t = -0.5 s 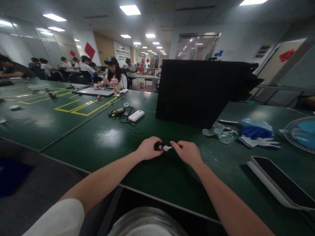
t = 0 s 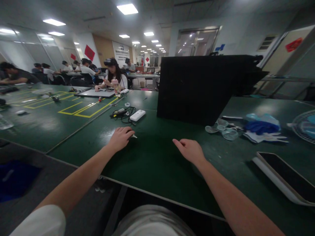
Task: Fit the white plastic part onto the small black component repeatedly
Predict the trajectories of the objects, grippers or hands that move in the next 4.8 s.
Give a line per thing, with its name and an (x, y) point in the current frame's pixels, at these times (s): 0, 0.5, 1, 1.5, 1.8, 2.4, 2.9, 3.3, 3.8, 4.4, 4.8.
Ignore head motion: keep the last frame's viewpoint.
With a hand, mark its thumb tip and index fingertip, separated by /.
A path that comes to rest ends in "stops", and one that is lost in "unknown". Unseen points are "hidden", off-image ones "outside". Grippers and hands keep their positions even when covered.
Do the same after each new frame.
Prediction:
small black housing: (130, 135) (123, 127) (174, 142) (169, 136) (157, 140) (159, 147) stops
white plastic shaft part: (135, 136) (187, 153) (187, 153) (187, 153) (187, 153) (187, 153) (187, 153) (183, 148) (171, 142) (168, 146) (169, 146)
small white gear disc: (144, 139) (127, 134) (127, 134) (127, 134) (171, 152) (164, 147) stops
left hand: (128, 138)/(135, 132) (126, 127)/(123, 123) (176, 146)/(174, 138) (170, 138)/(169, 132) (157, 144)/(158, 135) (165, 153)/(166, 143) (163, 151)/(164, 141) stops
right hand: (174, 141)/(179, 150) (174, 139)/(179, 150) (197, 127)/(192, 139) (187, 132)/(185, 138) (172, 153)/(169, 150) (166, 150)/(163, 149) (182, 148)/(186, 149) (184, 151)/(184, 151) (173, 144)/(170, 143) (170, 147)/(169, 148) (180, 135)/(181, 146)

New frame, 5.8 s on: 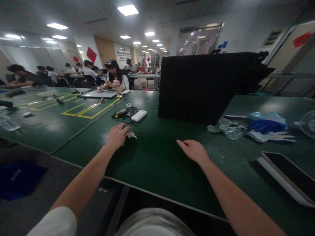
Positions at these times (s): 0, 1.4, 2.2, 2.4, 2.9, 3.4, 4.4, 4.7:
small black housing: (125, 129) (154, 131) (162, 144) stops
white plastic shaft part: (133, 135) (133, 135) (133, 135) (133, 135) (133, 135) (190, 161) (171, 144) (170, 146)
small white gear disc: (128, 135) (128, 135) (166, 145) (168, 145) (166, 146) (163, 142) (166, 146) (165, 145)
left hand: (124, 135)/(130, 128) (156, 133)/(154, 126) (165, 151)/(166, 141) (165, 150)/(166, 140) (165, 151)/(166, 140) (163, 147)/(163, 137) (166, 151)/(165, 141) (166, 151)/(165, 140)
right hand: (178, 141)/(181, 148) (174, 147)/(176, 143) (169, 147)/(165, 148) (174, 146)/(172, 145) (175, 144)/(174, 146) (193, 163)/(189, 161) (173, 145)/(171, 142) (172, 147)/(172, 147)

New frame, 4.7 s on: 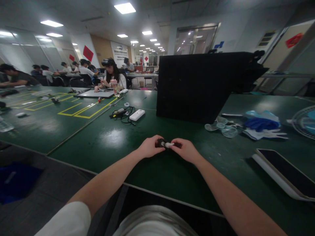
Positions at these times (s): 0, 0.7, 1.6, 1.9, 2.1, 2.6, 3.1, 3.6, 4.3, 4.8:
small black housing: (161, 144) (136, 136) (120, 132) (142, 132) (164, 135) (185, 141) (158, 139) (162, 144) stops
white plastic shaft part: (168, 145) (143, 135) (144, 133) (151, 135) (156, 137) (188, 149) (188, 149) (188, 149) (188, 149) (177, 145)
small white gear disc: (163, 144) (138, 135) (133, 142) (133, 142) (133, 142) (133, 142) (180, 151) (168, 142) (164, 146) (164, 145)
left hand: (164, 149)/(163, 139) (138, 139)/(138, 131) (121, 136)/(120, 128) (143, 135)/(140, 127) (164, 139)/(163, 131) (182, 145)/(183, 136) (158, 144)/(160, 135) (165, 151)/(167, 141) (163, 150)/(165, 140) (163, 149)/(164, 140)
right hand: (170, 146)/(170, 146) (175, 139)/(177, 146) (174, 141)/(175, 146) (178, 136)/(180, 145) (187, 130)/(184, 138) (198, 126)/(191, 133) (180, 153)/(175, 150) (170, 143)/(169, 143) (188, 145)/(183, 135) (179, 144)/(177, 142)

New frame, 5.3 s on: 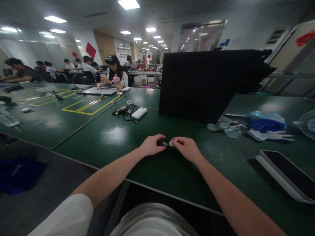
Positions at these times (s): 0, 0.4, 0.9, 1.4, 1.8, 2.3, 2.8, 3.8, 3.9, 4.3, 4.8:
small black housing: (162, 142) (162, 143) (128, 133) (115, 128) (141, 126) (187, 147) (159, 137) (164, 143) (163, 142) stops
white plastic shaft part: (171, 144) (171, 145) (133, 132) (127, 132) hidden hidden hidden (184, 147) (185, 146) (181, 142) (168, 143)
small white gear disc: (165, 144) (165, 143) (141, 137) (121, 131) (135, 136) (152, 143) (171, 151) (164, 143) stops
left hand: (165, 148)/(166, 139) (165, 148)/(165, 139) (128, 137)/(133, 129) (115, 130)/(115, 123) (142, 130)/(142, 123) (189, 151)/(189, 142) (160, 141)/(161, 132) (164, 147)/(165, 137) stops
right hand: (172, 142)/(170, 142) (176, 138)/(174, 139) (182, 134)/(178, 140) (179, 136)/(177, 142) (182, 133)/(180, 141) (197, 126)/(191, 134) (172, 152)/(169, 150) (185, 145)/(189, 143) (185, 148)/(186, 141) (180, 143)/(179, 142) (171, 143)/(170, 145)

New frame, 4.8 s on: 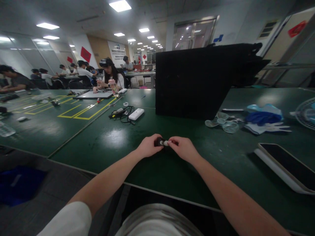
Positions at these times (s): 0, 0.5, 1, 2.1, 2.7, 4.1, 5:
small black housing: (159, 142) (159, 143) (121, 134) (164, 138) (158, 133) (161, 142) (159, 142)
white plastic shaft part: (166, 143) (167, 143) (128, 134) hidden (167, 147) stops
small white gear disc: (161, 142) (161, 143) hidden hidden (172, 155) (162, 143) (161, 143)
left hand: (162, 147)/(162, 139) (161, 147)/(161, 139) (122, 138)/(124, 130) (167, 142)/(165, 135) (159, 134)/(157, 129) (158, 146)/(160, 136) (159, 147)/(160, 137)
right hand: (169, 143)/(168, 145) (185, 128)/(183, 136) (181, 131)/(180, 140) (183, 130)/(183, 139) (174, 144)/(174, 141) (171, 142)/(166, 136) (172, 146)/(166, 144)

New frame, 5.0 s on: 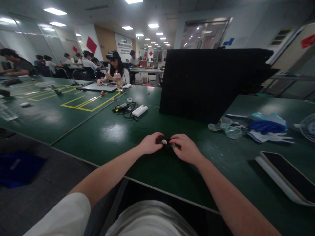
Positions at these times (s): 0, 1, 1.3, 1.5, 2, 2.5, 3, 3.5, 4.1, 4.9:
small black housing: (162, 140) (161, 141) (161, 141) (161, 141) (161, 141) (161, 142) (163, 142) (163, 142) (161, 142) (127, 128)
white plastic shaft part: (174, 146) (174, 146) (174, 146) (174, 146) (174, 146) (174, 146) (175, 142) (177, 139) (169, 144) (133, 128)
small white gear disc: (164, 142) (163, 143) (164, 143) (164, 143) (165, 143) (164, 142) (164, 142) (164, 142) (164, 142) (129, 128)
left hand: (161, 145)/(163, 136) (162, 145)/(164, 136) (162, 146)/(164, 137) (162, 146)/(165, 137) (162, 147)/(166, 137) (162, 146)/(165, 137) (162, 145)/(164, 137) (163, 146)/(164, 137) (164, 147)/(166, 138) (129, 132)/(130, 124)
right hand: (175, 146)/(169, 144) (168, 146)/(164, 142) (166, 143)/(165, 143) (167, 144)/(163, 144) (170, 145)/(168, 145) (168, 144)/(167, 145) (180, 149)/(171, 142) (177, 136)/(177, 137) (170, 140)/(176, 150) (178, 135)/(181, 147)

